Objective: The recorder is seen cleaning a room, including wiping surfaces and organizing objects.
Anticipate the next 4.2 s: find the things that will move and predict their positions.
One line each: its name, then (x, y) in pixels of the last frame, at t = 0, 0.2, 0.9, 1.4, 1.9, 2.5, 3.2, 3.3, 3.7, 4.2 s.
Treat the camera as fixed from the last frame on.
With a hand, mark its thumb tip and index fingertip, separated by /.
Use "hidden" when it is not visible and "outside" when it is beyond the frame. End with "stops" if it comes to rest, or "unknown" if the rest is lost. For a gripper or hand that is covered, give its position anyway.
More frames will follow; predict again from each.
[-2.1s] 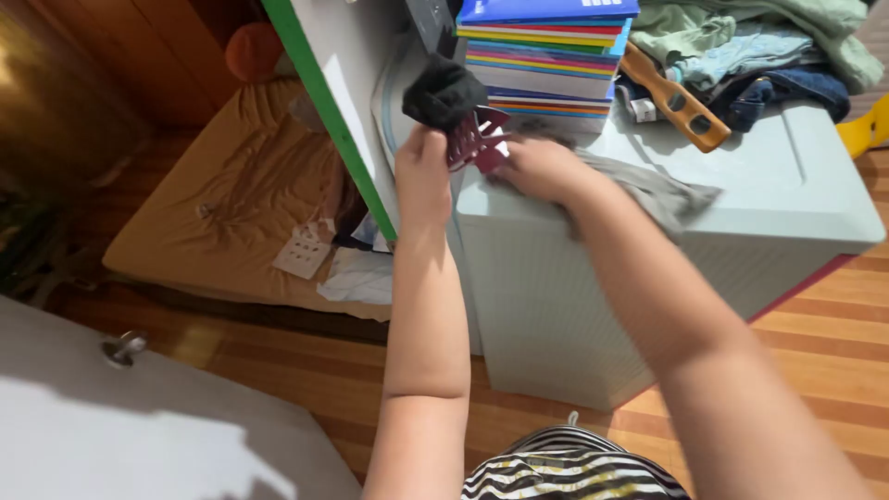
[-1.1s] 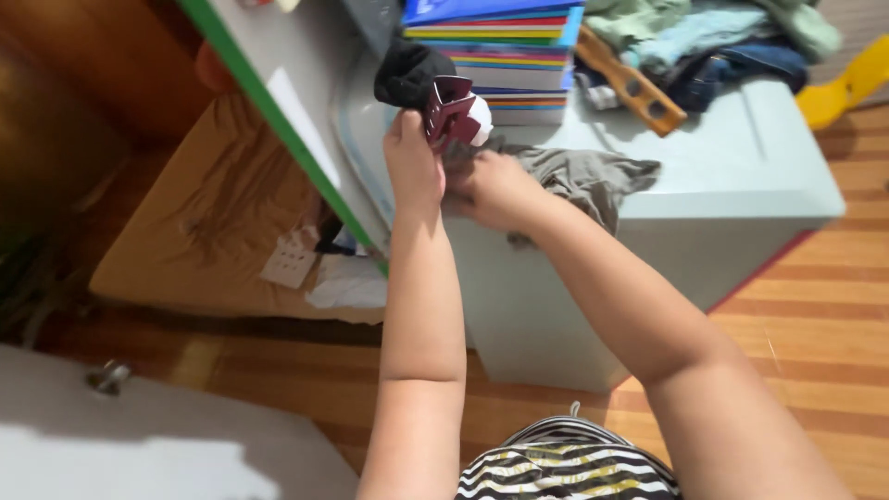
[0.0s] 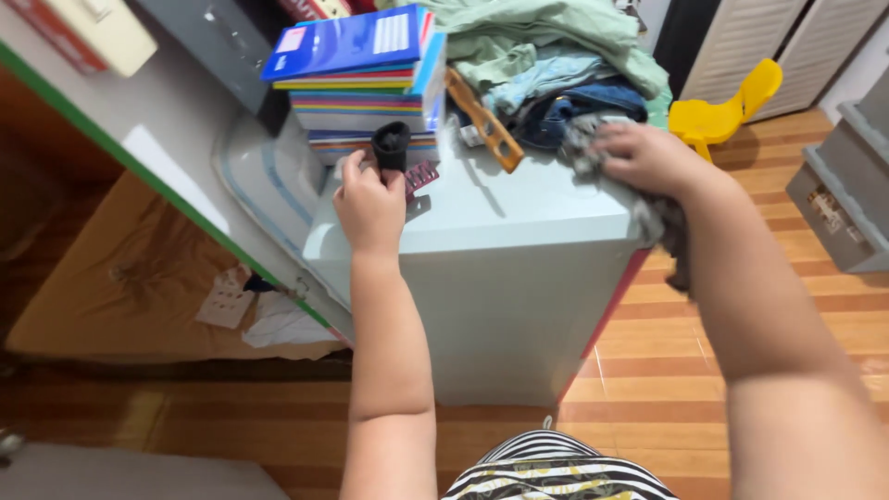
gray cleaning cloth: (625, 174) (595, 127) (534, 245) (612, 247) (370, 309) (639, 279) (804, 244) (813, 220) (821, 141) (793, 63)
maroon hair clip with black and white fabric pieces: (403, 164) (422, 164) (404, 175) (400, 179) (400, 179) (400, 179) (400, 179) hidden hidden hidden
left hand: (392, 170)/(385, 167) (417, 164)/(410, 157) (384, 194)/(376, 171) (290, 319)/(289, 303) (390, 360)/(391, 348) (630, 359)/(641, 349) (817, 270)/(789, 233) (811, 238)/(798, 225) (818, 112)/(813, 117) (764, 30)/(757, 33)
right hand: (604, 165)/(588, 149) (596, 150)/(587, 136) (436, 278)/(417, 256) (555, 273)/(546, 261) (386, 334)/(376, 319) (628, 302)/(622, 292) (830, 202)/(831, 196) (829, 188)/(834, 181) (841, 134)/(836, 113) (823, 60)/(818, 61)

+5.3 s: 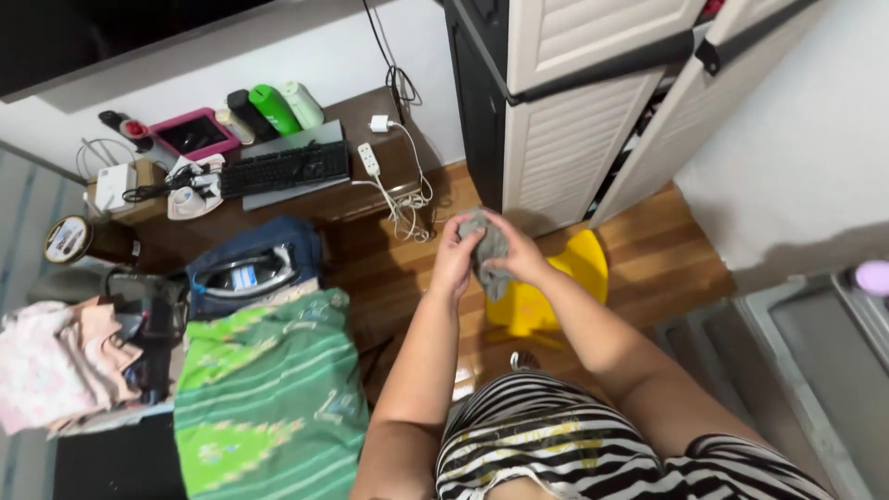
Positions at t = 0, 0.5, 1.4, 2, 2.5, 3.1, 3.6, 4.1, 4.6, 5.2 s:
gray cleaning cloth: (488, 253) (540, 114) (541, 107) (767, 57) (786, 19) (747, 35) (619, 95) (449, 161) (405, 137) (413, 132)
beige louvered cabinet door: (757, 19) (757, 19) (757, 19) outside outside outside outside hidden hidden hidden
left hand: (478, 232)/(471, 220) (486, 174)/(488, 162) (475, 121)/(481, 114) (691, 50)/(719, 16) (706, 21)/outside (711, 13)/outside (623, 110)/(661, 79) (421, 211)/(425, 196) (393, 208)/(393, 205) (391, 160)/(377, 164)
right hand: (484, 276)/(478, 223) (516, 119)/(520, 114) (521, 110)/(536, 108) (761, 64)/(776, 57) (779, 19)/(780, 23) (724, 37)/(738, 38) (642, 111)/(627, 101) (455, 158)/(456, 140) (413, 128)/(406, 105) (405, 122)/(401, 116)

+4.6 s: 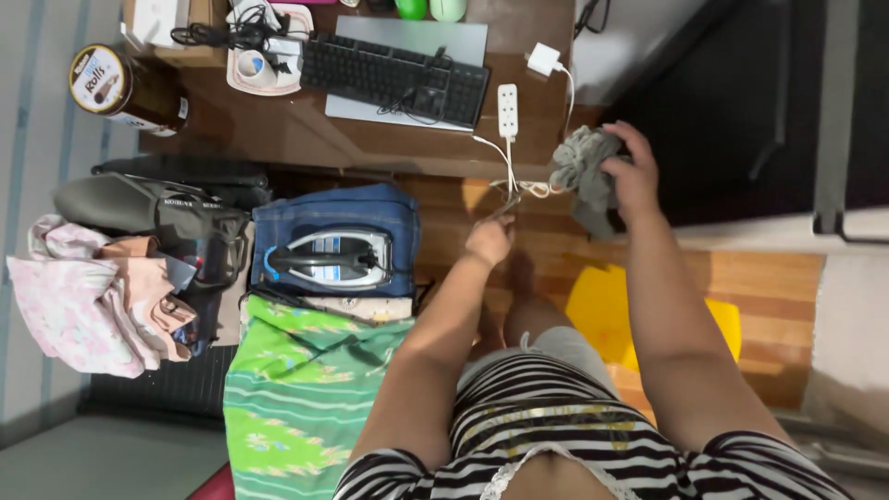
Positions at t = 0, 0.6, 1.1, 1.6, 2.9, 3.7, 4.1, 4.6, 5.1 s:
gray cleaning cloth: (586, 174) (575, 111) (573, 115) (555, 195) (603, 193) (605, 187) (591, 195) (533, 234) (423, 377)
white power strip: (507, 110) (517, 108) (526, 125) (463, 182) hidden hidden hidden hidden hidden
white charger with cable: (543, 60) (543, 60) (564, 60) (546, 141) (577, 151) (581, 148) (574, 154) (502, 196) (314, 344)
left hand: (513, 225)/(513, 216) (531, 144)/(509, 137) (524, 151)/(521, 153) (485, 201)/(484, 204) (508, 197)/(507, 199) (513, 213)/(502, 205) (520, 221)/(510, 198) (496, 202)/(524, 201) (321, 355)/(298, 349)
right hand: (605, 168)/(613, 128) (572, 94)/(568, 74) (578, 104)/(569, 104) (549, 191)/(539, 180) (603, 186)/(594, 173) (606, 176)/(600, 164) (592, 185)/(583, 175) (548, 227)/(523, 215) (430, 367)/(396, 376)

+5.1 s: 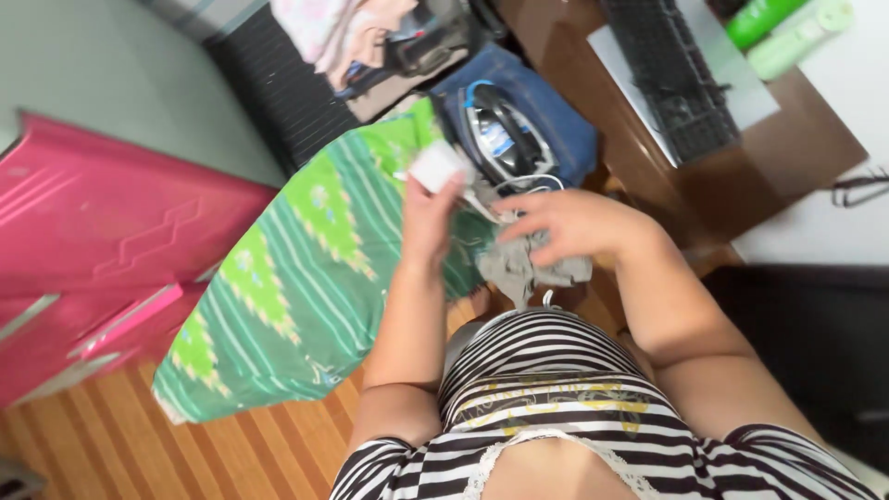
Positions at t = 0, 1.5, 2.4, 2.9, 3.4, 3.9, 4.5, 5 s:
gray cleaning cloth: (525, 264) (720, 214) (830, 113) (732, 190) (741, 160) (722, 189) (729, 165) (716, 205)
white charger with cable: (438, 167) (366, 199) stops
black keyboard: (670, 72) (670, 72) (670, 72) (670, 72) (670, 72) (670, 72) (678, 68) (678, 97)
left hand: (457, 175)/(439, 155) (676, 186)/(659, 170) (670, 148)/(670, 146) (673, 145)/(670, 144) (667, 151)/(659, 148) (666, 140)/(656, 142) (673, 71)/(665, 77) (677, 100)/(658, 95)
right hand: (539, 264)/(506, 244) (682, 229)/(703, 209) (791, 144)/(797, 127) (734, 217)/(745, 216) (709, 184)/(732, 158) (726, 203)/(738, 187) (749, 139)/(746, 128) (734, 188)/(738, 170)

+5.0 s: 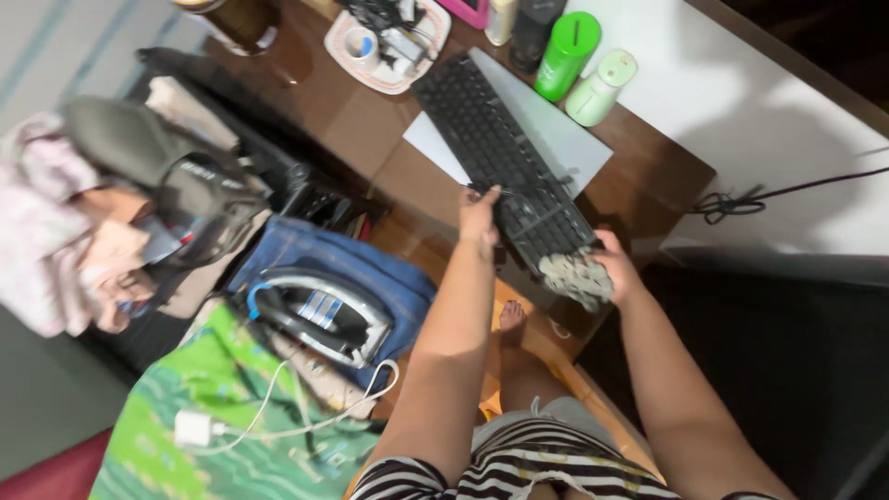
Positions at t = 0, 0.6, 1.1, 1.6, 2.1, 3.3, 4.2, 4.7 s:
gray cleaning cloth: (576, 278) (527, 420) outside (468, 406) (517, 208) (463, 42) (479, 127) (579, 149)
black keyboard: (507, 167) (412, 257) (292, 372) (237, 359) stops
left hand: (497, 185)/(480, 180) (393, 349)/(363, 319) (258, 467)/(242, 453) (193, 479)/(116, 488) (464, 211)/(458, 193) (411, 130)/(411, 125) (407, 133)/(404, 124) (418, 145)/(410, 145)
right hand: (587, 257)/(587, 233) (541, 382)/(522, 311) (418, 484)/(379, 419) (483, 376)/(468, 352) (535, 203)/(539, 178) (467, 84)/(463, 52) (476, 175)/(470, 151) (582, 185)/(581, 161)

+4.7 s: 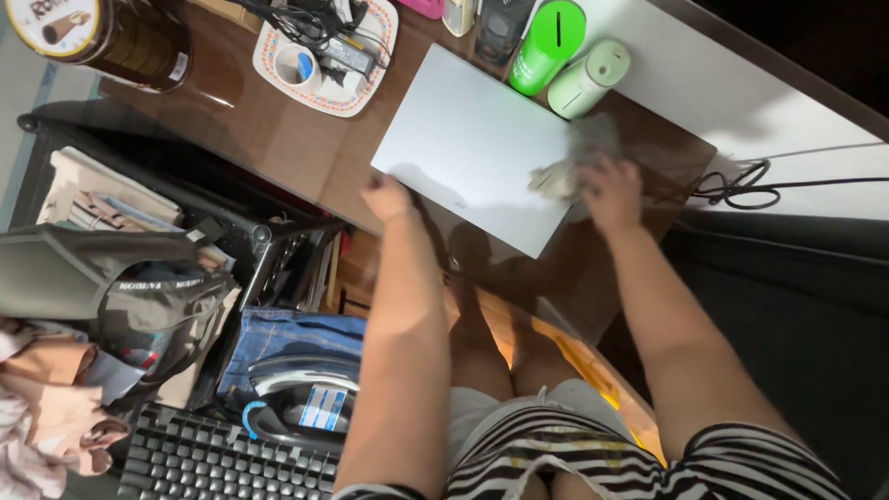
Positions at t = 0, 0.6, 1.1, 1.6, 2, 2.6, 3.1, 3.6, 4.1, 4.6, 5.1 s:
gray cleaning cloth: (576, 160) (590, 156) (577, 243) (603, 269) (603, 269) (603, 269) (603, 269) (603, 269) (603, 269) (603, 269) (593, 181)
silver laptop: (482, 149) (480, 151) (480, 151) (450, 185) (427, 192) (457, 210) (462, 209) (455, 206) (447, 203) (441, 203) (417, 199)
pale green bottle: (588, 78) (588, 78) (588, 78) (588, 78) (587, 79) (623, 100) (710, 155) (737, 153) stops
bright green coin bank: (546, 47) (546, 47) (546, 47) (546, 47) (546, 47) (546, 47) (546, 47) (543, 46) (588, 85) (676, 125) (691, 126)
left hand: (390, 173)/(380, 171) (459, 176)/(432, 190) (452, 173)/(449, 180) (414, 201)/(422, 198) (394, 217)/(400, 210) (426, 231)/(426, 223) (429, 228)/(429, 220) (421, 224)/(423, 217) (413, 222)/(418, 218) (410, 223)/(412, 218) (388, 221)/(392, 215)
right hand: (582, 195)/(578, 169) (592, 173)/(596, 133) (562, 277)/(571, 241) (589, 213)/(601, 178) (593, 95)/(612, 59) (643, 94)/(669, 80) (707, 153)/(743, 118) (536, 73)/(581, 7) (591, 107)/(641, 49) (676, 142)/(737, 104) (568, 184)/(598, 160)

